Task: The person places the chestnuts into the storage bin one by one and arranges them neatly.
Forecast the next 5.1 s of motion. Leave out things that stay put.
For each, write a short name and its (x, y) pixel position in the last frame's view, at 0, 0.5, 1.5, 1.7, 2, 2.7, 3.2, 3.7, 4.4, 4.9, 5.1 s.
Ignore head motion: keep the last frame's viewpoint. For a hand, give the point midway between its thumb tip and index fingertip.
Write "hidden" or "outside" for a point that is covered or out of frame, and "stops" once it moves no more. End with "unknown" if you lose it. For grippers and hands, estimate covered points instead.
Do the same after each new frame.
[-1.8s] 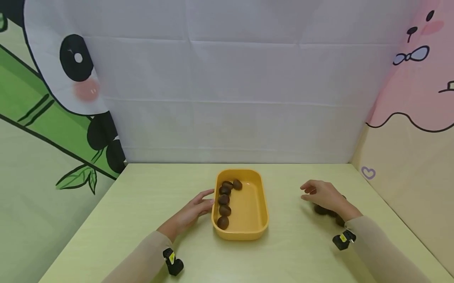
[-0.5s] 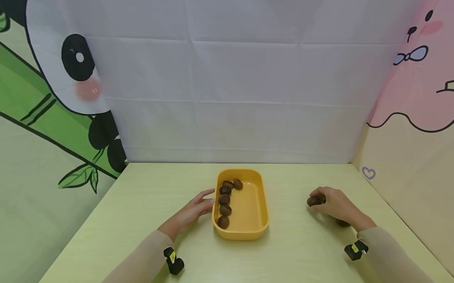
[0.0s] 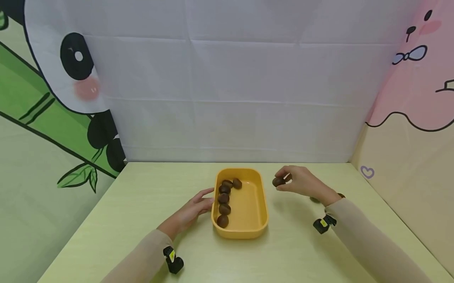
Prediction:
brown chestnut: (278, 182) (242, 177) (235, 190) stops
brown chestnut: (314, 199) (314, 199) (314, 199) (314, 199) (314, 199) (314, 199) (314, 199) (315, 196) (314, 195) (295, 187) (284, 184)
right hand: (269, 183) (234, 178) (227, 191) (228, 190) (228, 188) (245, 178) (282, 181) (307, 192) (305, 194) (286, 186) (275, 183)

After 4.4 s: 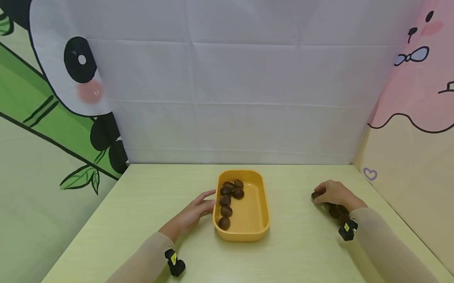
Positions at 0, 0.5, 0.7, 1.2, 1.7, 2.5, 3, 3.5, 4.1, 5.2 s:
brown chestnut: (316, 197) (297, 188) (286, 185) (256, 186) (240, 201) stops
right hand: (307, 195) (288, 188) (277, 184) (247, 187) (231, 201) (230, 202) (232, 200) (253, 189) (299, 199) (330, 221)

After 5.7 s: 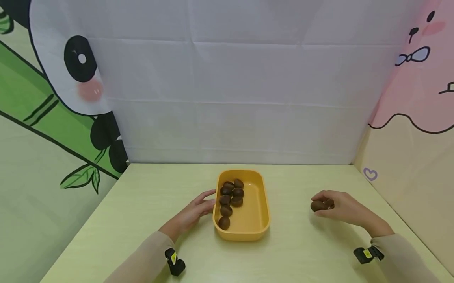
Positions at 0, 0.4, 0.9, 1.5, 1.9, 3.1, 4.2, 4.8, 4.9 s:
large brown chestnut: (319, 206) (288, 197) (253, 198) (240, 211) (239, 209) (237, 215) stops
brown chestnut: (335, 212) (335, 212) (335, 212) (335, 212) (335, 212) hidden (335, 213) (330, 213) (326, 210)
right hand: (305, 206) (277, 198) (242, 199) (230, 212) (230, 209) (278, 191) (326, 213) (318, 212) (313, 210)

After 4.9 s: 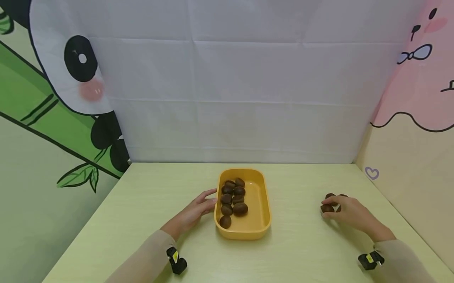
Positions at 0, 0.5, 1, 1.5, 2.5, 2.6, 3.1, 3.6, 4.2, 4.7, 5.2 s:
brown chestnut: (327, 208) (283, 207) (243, 221) (234, 234) stops
brown chestnut: (346, 227) (346, 227) (346, 227) (346, 227) (346, 227) (346, 227) (346, 227) (346, 228) (346, 228) (341, 228) (312, 218)
right hand: (314, 208) (272, 208) (234, 222) (225, 234) (231, 225) (233, 221) (271, 207) (328, 216) (340, 223) (333, 225) (306, 214)

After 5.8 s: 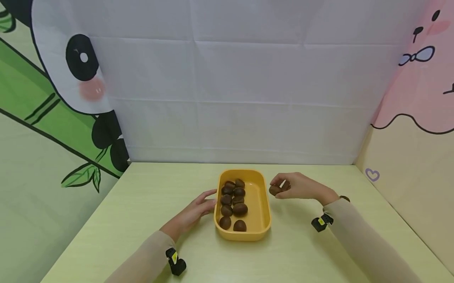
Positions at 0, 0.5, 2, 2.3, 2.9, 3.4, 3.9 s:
brown chestnut: (275, 190) (255, 191) (252, 201) stops
right hand: (266, 192) (247, 192) (244, 199) (249, 194) (287, 189) (329, 196) (332, 200)

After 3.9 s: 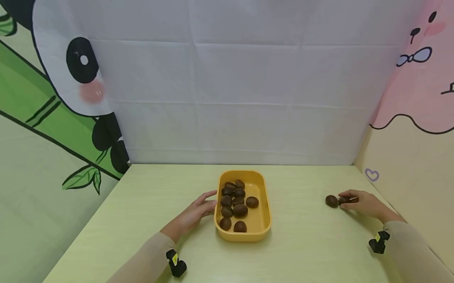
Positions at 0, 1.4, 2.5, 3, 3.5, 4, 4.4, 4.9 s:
brown chestnut: (343, 201) (287, 188) (253, 210) (253, 212) (254, 213) (255, 208) stops
brown chestnut: (332, 201) (332, 201) (332, 201) (332, 201) (332, 201) (332, 201) (332, 201) (329, 190)
right hand: (332, 200) (276, 190) (244, 212) (245, 212) (244, 208) (266, 190) (300, 181) (317, 188)

